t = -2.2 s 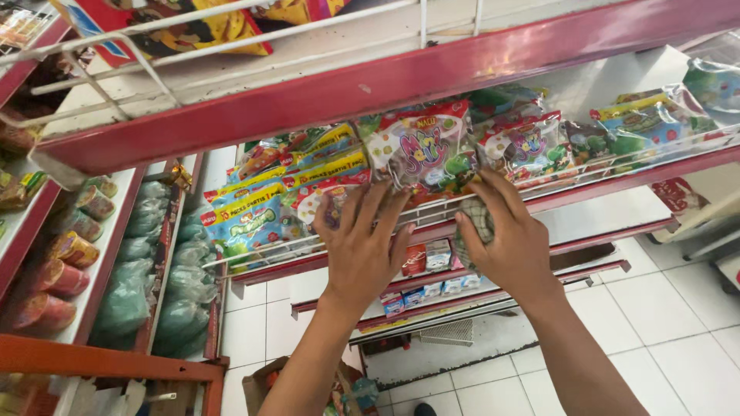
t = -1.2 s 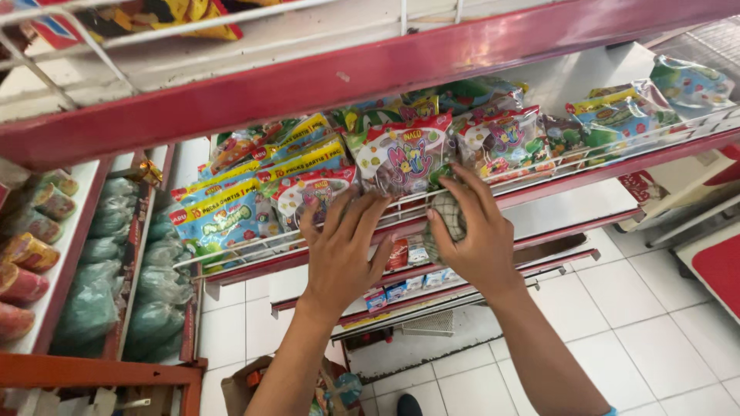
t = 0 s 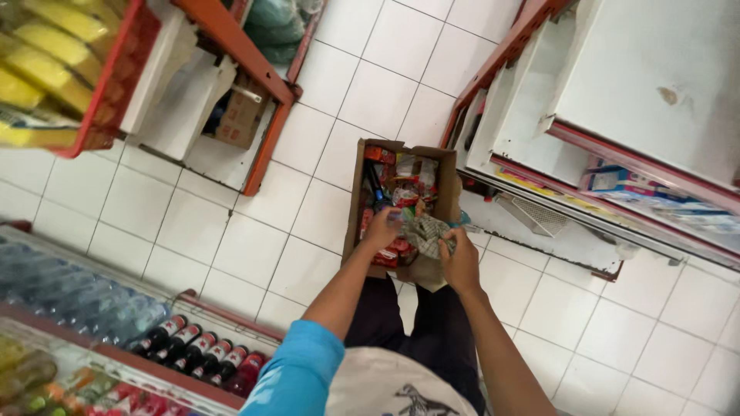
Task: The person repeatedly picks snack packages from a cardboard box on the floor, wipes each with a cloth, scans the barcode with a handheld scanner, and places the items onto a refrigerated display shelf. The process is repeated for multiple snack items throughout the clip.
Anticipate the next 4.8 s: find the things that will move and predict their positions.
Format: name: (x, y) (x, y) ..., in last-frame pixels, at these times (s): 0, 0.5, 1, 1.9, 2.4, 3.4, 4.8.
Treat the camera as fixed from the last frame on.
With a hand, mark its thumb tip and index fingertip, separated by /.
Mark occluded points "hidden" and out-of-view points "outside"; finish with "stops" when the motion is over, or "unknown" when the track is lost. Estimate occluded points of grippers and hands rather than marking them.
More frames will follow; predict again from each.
green checked cloth: (428, 235) (420, 222) (424, 223) (390, 282) (447, 273) (462, 275) (598, 324)
yellow and green jelly bag: (413, 187) (413, 187) (406, 179) (395, 237) (426, 231) (431, 217) (515, 223)
left hand: (403, 218)/(399, 209) (417, 181)/(410, 170) (410, 176)/(408, 172) (353, 250)/(345, 232) (380, 225)/(373, 196) (422, 261)/(420, 213) (486, 231)/(496, 197)
right hand: (441, 240)/(449, 235) (432, 230)/(437, 222) (435, 231)/(443, 222) (401, 278)/(404, 244) (405, 289)/(404, 268) (475, 267)/(486, 239) (633, 330)/(646, 312)

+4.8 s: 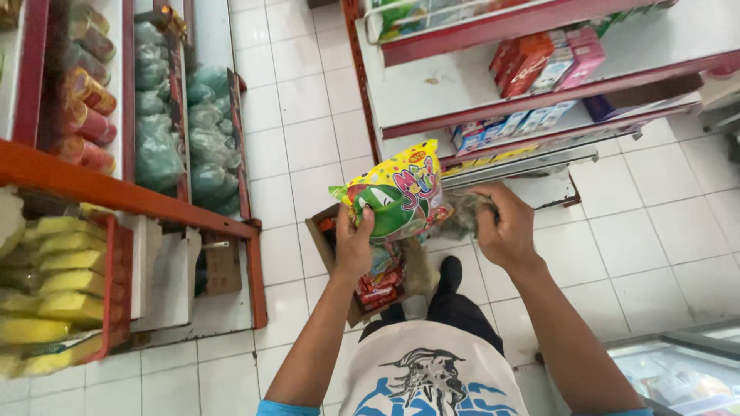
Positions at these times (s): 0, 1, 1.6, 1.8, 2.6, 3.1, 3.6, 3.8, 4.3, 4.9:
green checked cloth: (460, 215) outside outside outside outside (515, 141) (377, 239) (379, 262) (354, 262) (381, 265)
yellow and green jelly bag: (393, 196) outside outside outside outside outside hidden hidden hidden hidden
left hand: (366, 208)/(366, 188) outside outside outside outside (503, 142)/(494, 129) (350, 236)/(359, 235) (365, 256)/(368, 241) (342, 245)/(346, 239) (371, 277)/(361, 253)
right hand: (479, 204)/(472, 190) outside outside outside outside (529, 107)/(533, 103) (412, 222)/(413, 218) (382, 254)/(388, 237) (385, 276)/(386, 235) (390, 254)/(385, 258)

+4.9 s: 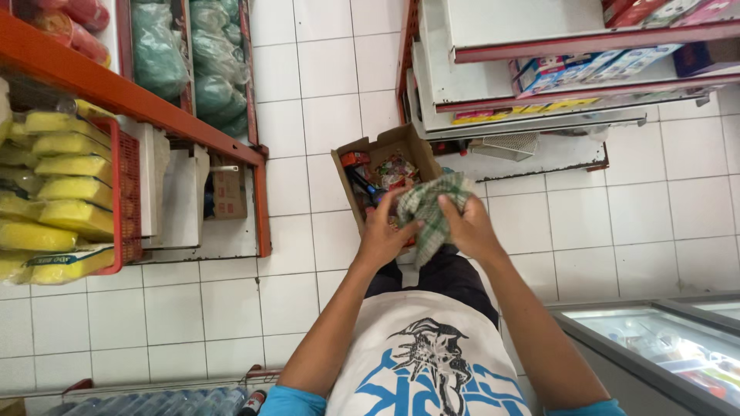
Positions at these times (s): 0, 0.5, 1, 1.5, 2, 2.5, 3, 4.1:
green checked cloth: (430, 210) (430, 204) (406, 194) (396, 207) (404, 221) (402, 204) (395, 183) (427, 183)
orange-edged clear candy bag: (394, 171) (394, 171) (394, 171) (394, 171) (394, 171) (394, 171) (394, 171) (370, 197)
left hand: (419, 222)/(409, 195) (403, 224)/(390, 212) (346, 187)/(338, 154) (361, 203)/(359, 180) (376, 209)/(369, 210) (390, 206)/(386, 195) (381, 203)/(379, 180) (347, 191)/(357, 194)
right hand: (442, 199)/(435, 204) (455, 188)/(457, 185) (462, 168)/(475, 143) (429, 210)/(438, 195) (415, 215)/(416, 214) (411, 197)/(410, 190) (402, 171)/(409, 170) (439, 176)/(438, 173)

